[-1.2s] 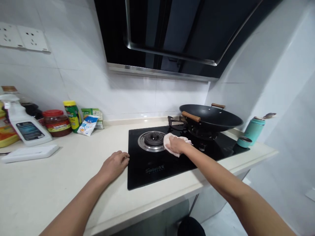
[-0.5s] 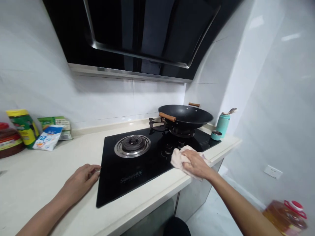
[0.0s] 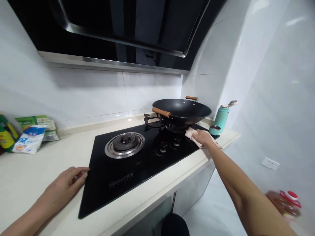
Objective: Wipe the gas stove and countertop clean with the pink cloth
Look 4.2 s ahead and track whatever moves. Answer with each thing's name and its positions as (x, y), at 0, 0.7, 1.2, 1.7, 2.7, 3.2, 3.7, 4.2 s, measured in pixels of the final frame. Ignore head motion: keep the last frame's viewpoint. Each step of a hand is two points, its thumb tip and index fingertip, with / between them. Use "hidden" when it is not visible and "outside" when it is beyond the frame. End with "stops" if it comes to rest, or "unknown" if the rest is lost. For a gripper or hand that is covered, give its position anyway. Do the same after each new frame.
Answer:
pink cloth: (197, 137) (150, 193) (105, 230) (207, 154) outside (193, 188) outside outside
left hand: (87, 175)/(90, 171) (86, 198)/(94, 185) outside outside outside outside outside outside
right hand: (194, 134)/(196, 134) (140, 197)/(144, 185) outside/(92, 231) (207, 153)/(208, 152) outside (194, 170)/(192, 174) (137, 211)/(129, 227) outside

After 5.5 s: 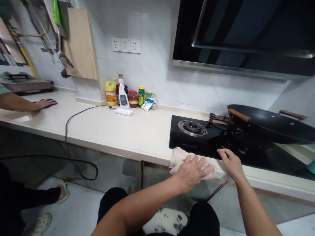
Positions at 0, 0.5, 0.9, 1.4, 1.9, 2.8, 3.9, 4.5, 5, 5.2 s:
pink cloth: (186, 163) (109, 147) (92, 143) (157, 158) (186, 165) (104, 146) (154, 138) (158, 149) (205, 153) (208, 160)
left hand: (201, 178)/(211, 167) (114, 155)/(114, 142) (100, 150)/(97, 138) (164, 167)/(168, 154) (194, 171)/(199, 166) (110, 141)/(110, 137) (170, 137)/(168, 131) (170, 141)/(170, 138) (224, 156)/(222, 149) (231, 171)/(232, 163)
right hand: (220, 151)/(217, 152) (218, 153)/(215, 154) (217, 154)/(214, 155) (215, 153)/(212, 155) (215, 154)/(213, 155) (214, 153)/(212, 155) (215, 153)/(213, 156) (215, 152)/(213, 155) (229, 152)/(223, 153) (239, 153)/(232, 152)

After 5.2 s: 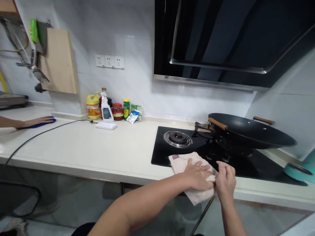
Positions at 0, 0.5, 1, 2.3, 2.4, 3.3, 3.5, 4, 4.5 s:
pink cloth: (193, 175) (137, 169) (99, 163) (139, 148) (138, 158) (154, 127) (153, 129) (146, 158) (148, 147)
left hand: (216, 186)/(217, 176) (152, 167)/(153, 158) (115, 156)/(112, 149) (147, 149)/(147, 142) (147, 159)/(149, 148) (161, 123)/(158, 123) (160, 127)/(157, 126) (156, 155)/(152, 149) (157, 144)/(154, 140)
right hand: (221, 165)/(216, 164) (202, 166)/(200, 167) (178, 147)/(178, 150) (160, 144)/(160, 147) (161, 142)/(161, 146) (155, 158)/(157, 156) (162, 141)/(163, 145) (175, 131)/(174, 134) (178, 127)/(176, 130)

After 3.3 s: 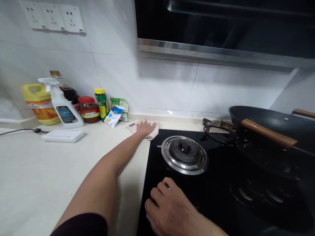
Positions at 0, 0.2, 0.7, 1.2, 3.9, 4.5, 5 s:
pink cloth: (146, 130) (145, 135) (128, 211) (135, 177) hidden (160, 135) (159, 174)
left hand: (155, 124)/(152, 124) (155, 131)/(151, 129) (148, 204)/(142, 181) (150, 170)/(145, 159) unknown
right hand: (146, 213)/(150, 208) (159, 180)/(161, 185) (183, 153)/(181, 157) (197, 157)/(191, 162) (177, 166)/(184, 179) (206, 150)/(201, 160) (206, 145)/(200, 155)

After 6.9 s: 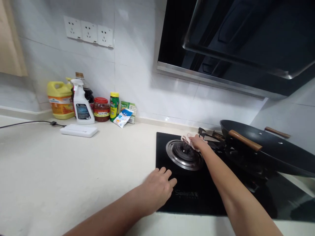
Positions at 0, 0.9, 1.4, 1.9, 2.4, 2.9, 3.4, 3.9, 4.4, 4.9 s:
pink cloth: (191, 140) (169, 162) (227, 200) (273, 196) (240, 175) (213, 158) (206, 147) (206, 164) (213, 200) (272, 202)
right hand: (193, 143)/(190, 140) (163, 170)/(170, 168) (234, 208)/(228, 199) (275, 191)/(270, 187) unknown

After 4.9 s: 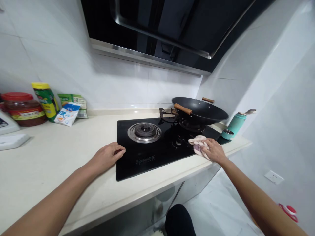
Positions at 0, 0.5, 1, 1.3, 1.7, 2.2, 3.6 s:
pink cloth: (201, 146) (173, 159) (105, 203) (168, 172) (212, 151) (184, 163) (99, 214)
left hand: (126, 151)/(126, 152) (127, 151)/(128, 153) (124, 145)/(123, 149) (125, 147)/(124, 149) (127, 147)/(125, 149) (127, 156)/(127, 153) (90, 228)/(105, 194)
right hand: (202, 146)/(201, 142) (172, 163)/(172, 156) outside/(102, 206) (170, 178)/(167, 165) (215, 150)/(214, 145) (189, 166)/(186, 156) (113, 219)/(102, 204)

